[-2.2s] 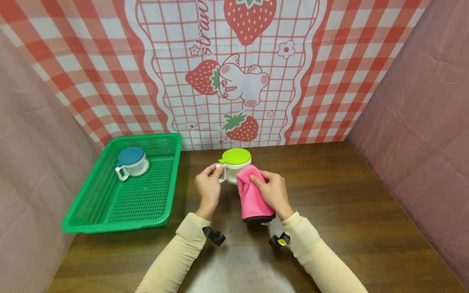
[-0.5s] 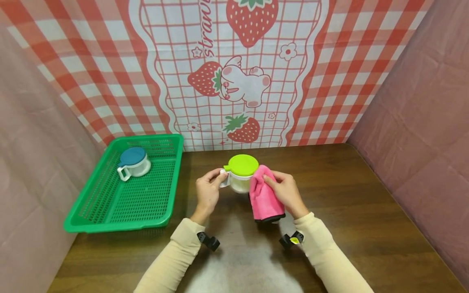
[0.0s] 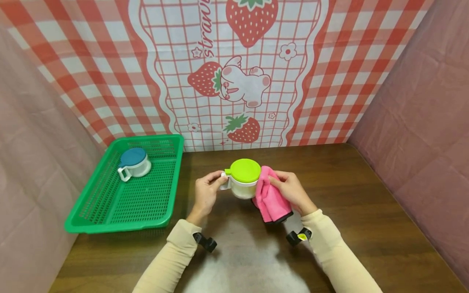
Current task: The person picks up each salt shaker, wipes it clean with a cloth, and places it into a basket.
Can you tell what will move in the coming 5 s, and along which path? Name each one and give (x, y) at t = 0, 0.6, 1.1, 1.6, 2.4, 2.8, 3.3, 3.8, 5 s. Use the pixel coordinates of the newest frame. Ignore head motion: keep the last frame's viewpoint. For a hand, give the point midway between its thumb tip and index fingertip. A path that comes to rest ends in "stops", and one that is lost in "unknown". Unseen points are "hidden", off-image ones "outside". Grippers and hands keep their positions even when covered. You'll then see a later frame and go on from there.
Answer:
white salt shaker with lime green lid: (244, 177) (246, 186) (246, 188) (243, 182) (245, 184) (247, 186) (248, 190) (250, 196) (259, 212)
pink cloth with black edge: (270, 196) (275, 199) (275, 198) (275, 201) (274, 203) (276, 204) (279, 202) stops
left hand: (231, 174) (232, 179) (232, 179) (229, 176) (230, 177) (231, 179) (231, 181) (234, 185) (247, 193)
right hand: (271, 176) (271, 178) (271, 177) (274, 180) (273, 182) (274, 182) (272, 181) (271, 181) (256, 188)

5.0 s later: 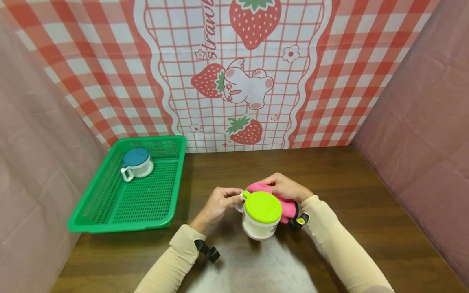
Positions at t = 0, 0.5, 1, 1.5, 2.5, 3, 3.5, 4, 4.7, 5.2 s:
white salt shaker with lime green lid: (261, 214) (262, 216) (260, 213) (253, 199) (247, 186) (247, 187) stops
left hand: (248, 195) (250, 196) (247, 193) (239, 186) (232, 178) (233, 179) (235, 181) stops
right hand: (258, 190) (256, 191) (263, 187) (273, 183) (273, 179) stops

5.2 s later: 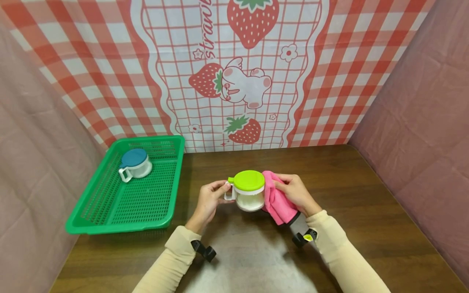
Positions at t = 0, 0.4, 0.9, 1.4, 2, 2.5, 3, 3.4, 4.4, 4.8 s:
white salt shaker with lime green lid: (248, 189) (249, 189) (247, 185) (247, 185) (246, 186) (249, 193) (253, 205) (256, 212) (251, 192) (248, 187)
left hand: (235, 184) (235, 183) (233, 180) (233, 181) (232, 182) (235, 186) (239, 192) (244, 195) (236, 183) (233, 181)
right hand: (274, 178) (274, 178) (276, 185) (274, 183) (272, 178) (274, 181) (267, 185) (263, 188) (273, 174) (274, 173)

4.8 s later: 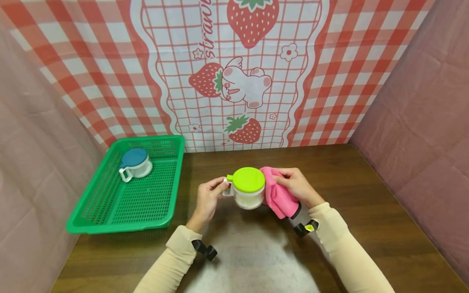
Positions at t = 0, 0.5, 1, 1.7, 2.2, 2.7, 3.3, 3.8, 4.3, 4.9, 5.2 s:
white salt shaker with lime green lid: (248, 186) (245, 183) (243, 182) (244, 183) (245, 184) (247, 187) (247, 189) (248, 190) (249, 194) (253, 199) (254, 200)
pink cloth with black edge: (279, 195) (279, 194) (280, 190) (280, 185) (278, 183) (272, 184) (268, 186) (266, 186) (262, 188) stops
left hand: (233, 180) (231, 179) (230, 179) (230, 179) (233, 181) (236, 183) (238, 184) (240, 183) (242, 184) (245, 186) (245, 188)
right hand: (274, 173) (275, 173) (275, 171) (272, 168) (268, 168) (265, 174) (267, 181) (263, 182) (258, 181) (255, 179) (256, 177)

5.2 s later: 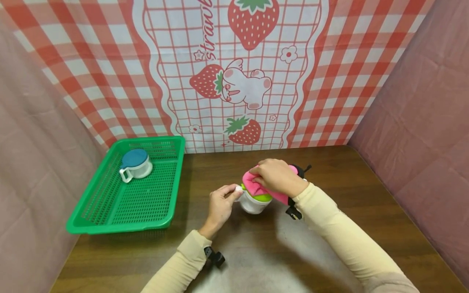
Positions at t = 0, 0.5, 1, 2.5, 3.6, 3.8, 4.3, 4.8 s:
pink cloth with black edge: (262, 186) (265, 185) (271, 184) (273, 190) (269, 193) (267, 192) (263, 193) (263, 191)
right hand: (256, 177) (258, 175) (264, 174) (266, 180) (261, 182) (260, 184) (256, 184) (256, 180)

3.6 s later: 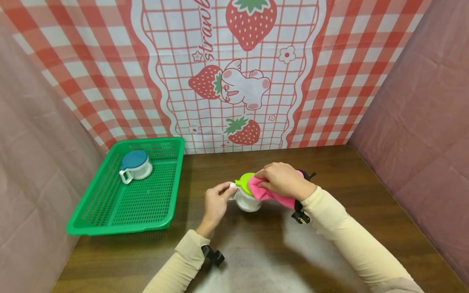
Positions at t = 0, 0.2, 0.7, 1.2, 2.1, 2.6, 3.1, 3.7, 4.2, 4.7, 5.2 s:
white salt shaker with lime green lid: (248, 193) (248, 193) (250, 200) (252, 202) (252, 196) (247, 191) (243, 188) (239, 184) (239, 182) (238, 178) (233, 173)
pink cloth with black edge: (268, 193) (266, 192) (262, 193) (262, 191) (271, 187) (274, 192) (272, 194) (270, 195) (274, 194) (277, 193) (283, 192)
left hand: (240, 185) (241, 185) (243, 187) (246, 189) (242, 187) (237, 185) (232, 184) (227, 182) (227, 182) (226, 179) (221, 175)
right hand: (260, 182) (259, 184) (256, 184) (256, 181) (263, 175) (265, 174) (263, 177) (264, 177) (268, 177) (270, 177) (277, 174)

